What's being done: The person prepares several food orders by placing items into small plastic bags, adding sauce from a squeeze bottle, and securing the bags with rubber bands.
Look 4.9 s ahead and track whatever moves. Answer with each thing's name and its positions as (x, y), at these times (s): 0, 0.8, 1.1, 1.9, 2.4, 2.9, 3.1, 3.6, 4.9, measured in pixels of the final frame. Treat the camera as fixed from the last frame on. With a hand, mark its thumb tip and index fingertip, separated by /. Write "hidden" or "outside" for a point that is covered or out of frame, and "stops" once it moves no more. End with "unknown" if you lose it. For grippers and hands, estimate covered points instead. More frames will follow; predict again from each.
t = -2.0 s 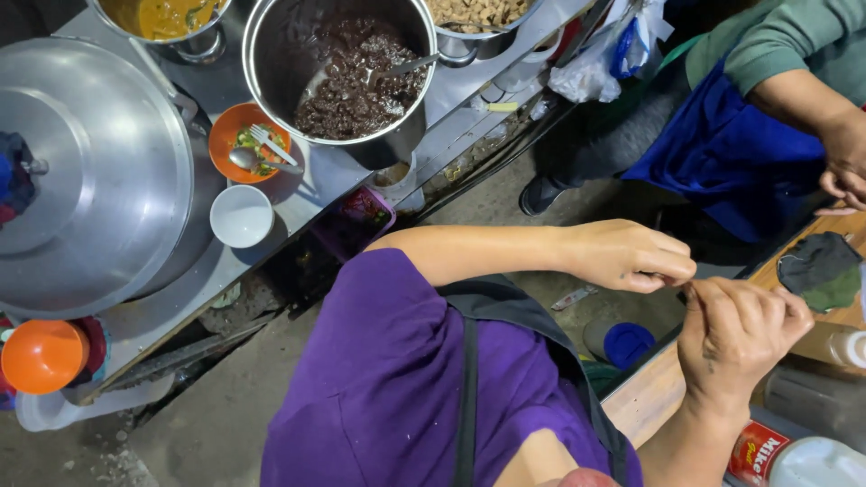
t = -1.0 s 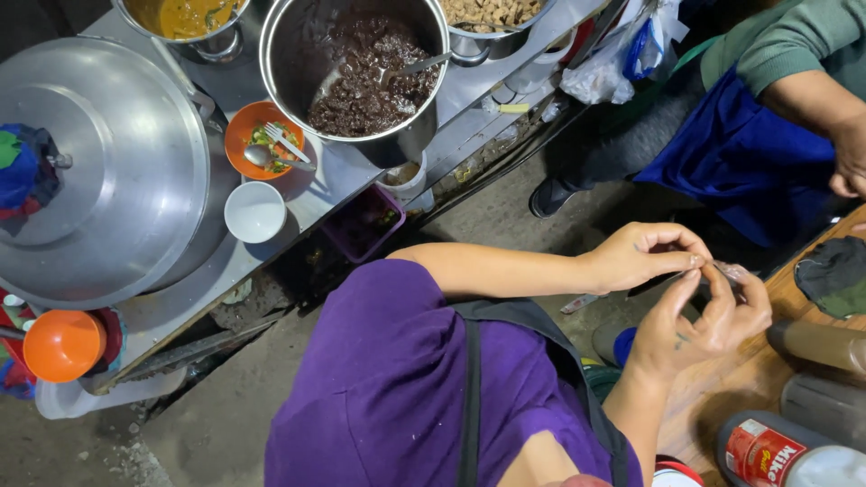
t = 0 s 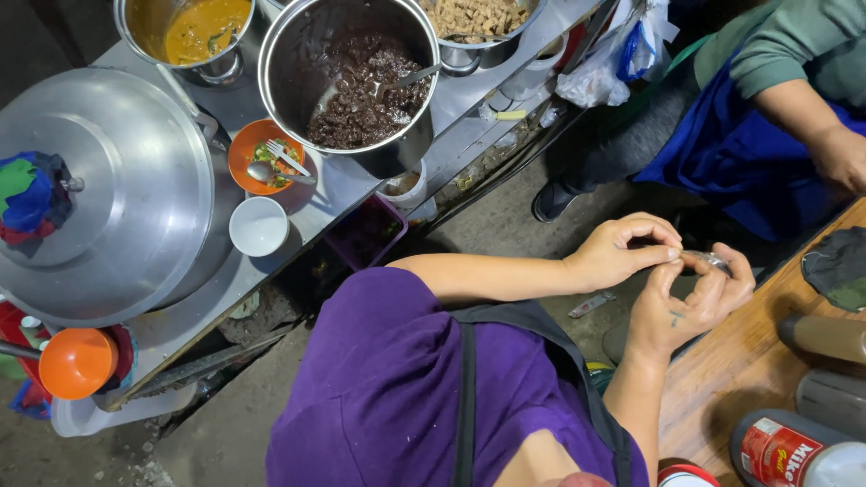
small clear plastic bag: (704, 258) (690, 250) (693, 246) (679, 243) (668, 244) (648, 247) (646, 252) hidden (716, 432)
left hand: (674, 254)/(676, 250) (673, 261)/(683, 258) (674, 260)/(686, 261) (669, 245)/(667, 247) (660, 246)/(660, 249) (647, 246)/(646, 248) (644, 244)/(643, 246) (643, 259)/(652, 260) (701, 424)/(699, 423)
right hand: (681, 259)/(683, 261) (681, 263)/(688, 261) (685, 265)/(687, 260) (675, 257)/(678, 253) (666, 253)/(664, 256) (643, 256)/(642, 260) (642, 261)/(648, 262) (664, 271)/(672, 273) (754, 457)/(753, 451)

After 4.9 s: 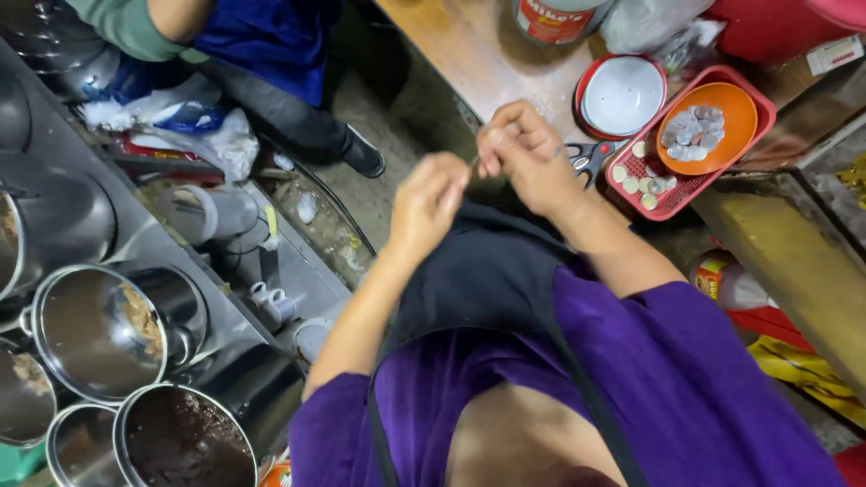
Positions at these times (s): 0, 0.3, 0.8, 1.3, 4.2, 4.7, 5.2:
left hand: (468, 177)/(471, 175) outside outside (384, 111)/(370, 81) outside unknown
right hand: (494, 131)/(490, 130) (567, 137)/(563, 126) (750, 21)/(760, 1) unknown

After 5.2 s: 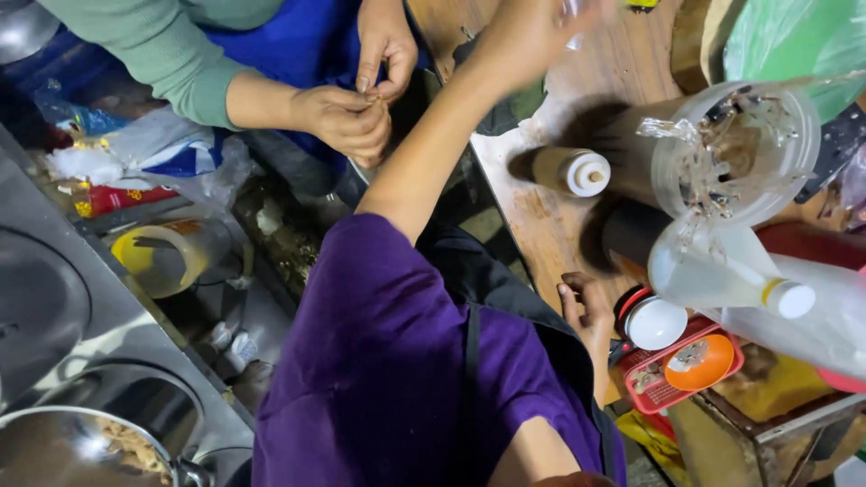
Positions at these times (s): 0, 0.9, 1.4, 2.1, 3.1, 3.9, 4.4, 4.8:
small clear plastic bag: (571, 19) (568, 262) (619, 294) hidden (513, 349) (540, 384) (547, 373) (554, 376)
left hand: (608, 2)/outside (573, 249)/(572, 247) (582, 260)/(591, 262) (594, 320)/(597, 320) (485, 335)/(485, 335) (539, 378)/(538, 377) (534, 379)/(529, 377) (543, 384)/(537, 382)
right hand: (576, 286)/(577, 274) (571, 260)/(574, 256) (631, 317)/(628, 315) (612, 366)/(606, 361) (537, 369)/(530, 370) (556, 395)/(552, 390) unknown

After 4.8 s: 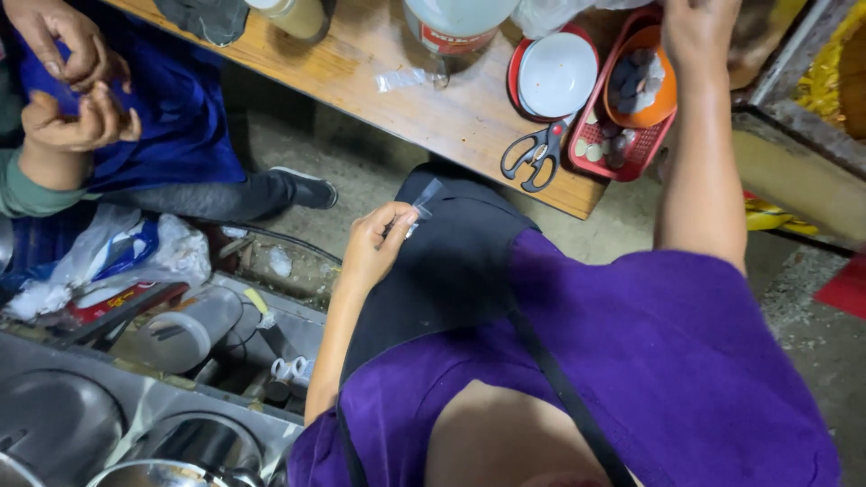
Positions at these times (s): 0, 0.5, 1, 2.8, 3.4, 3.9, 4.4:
small clear plastic bag: (424, 202) (443, 203) (430, 215) (409, 201) (398, 193) (387, 187) (380, 210)
plastic bag of chilies and green citrus: hidden (668, 68) (578, 87) (548, 83) stops
left hand: (411, 215)/(415, 219) (428, 214)/(436, 218) (417, 222)/(423, 225) (398, 206)/(403, 205) (384, 205)/(393, 205) (318, 233)/(314, 215) (382, 209)/(384, 205)

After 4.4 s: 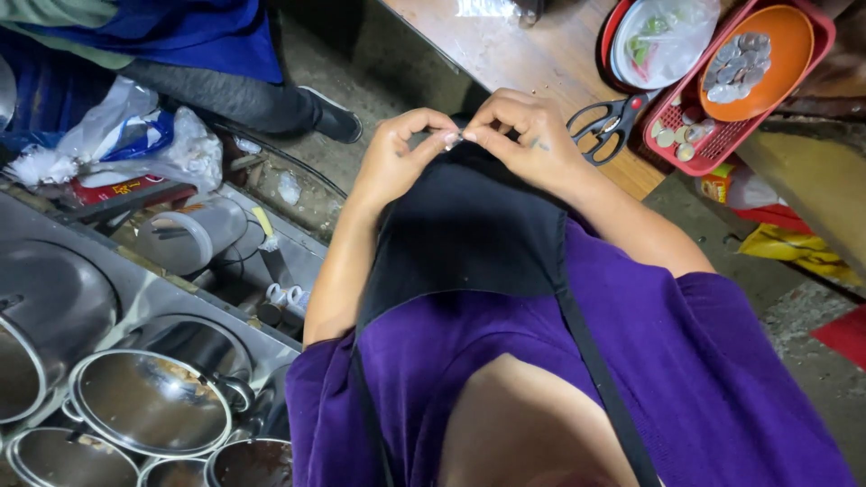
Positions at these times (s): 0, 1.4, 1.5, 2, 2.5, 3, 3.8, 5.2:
small clear plastic bag: (457, 137) (448, 123) (429, 121) (308, 145) (295, 129) (302, 149) (326, 161) (336, 158)
sauce squeeze bottle with white cap: hidden hidden hidden outside (315, 64) (305, 104) (342, 111) (344, 112)
left hand: (458, 137)/(461, 133) (435, 131)/(445, 135) (417, 132)/(430, 134) (310, 154)/(320, 157) (307, 140)/(297, 153) (312, 154)/(299, 167) (337, 166)/(331, 158) (341, 164)/(332, 161)
right hand: (465, 132)/(468, 135) outside outside outside (350, 40)/outside (336, 62)/(313, 3) (414, 49)/(331, 24) (427, 58)/(336, 23)

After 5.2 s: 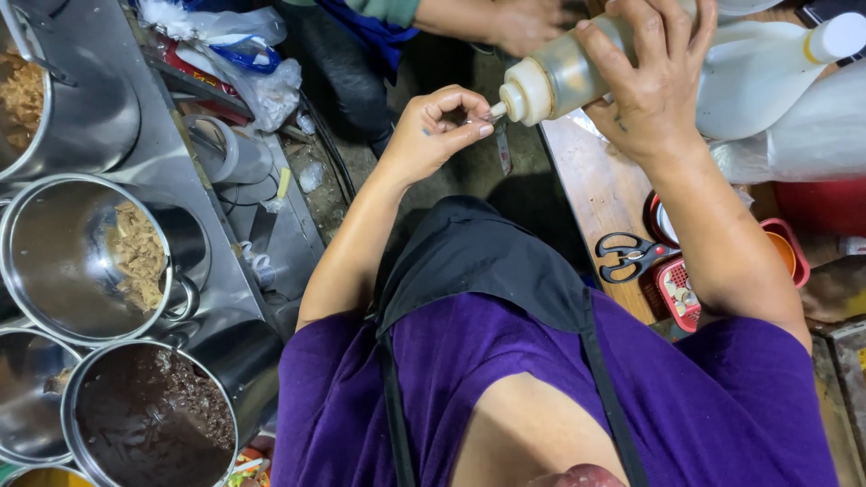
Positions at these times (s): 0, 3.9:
small clear plastic bag: (492, 120) (584, 41)
left hand: (491, 127)/(488, 120) (595, 3)/(592, 20)

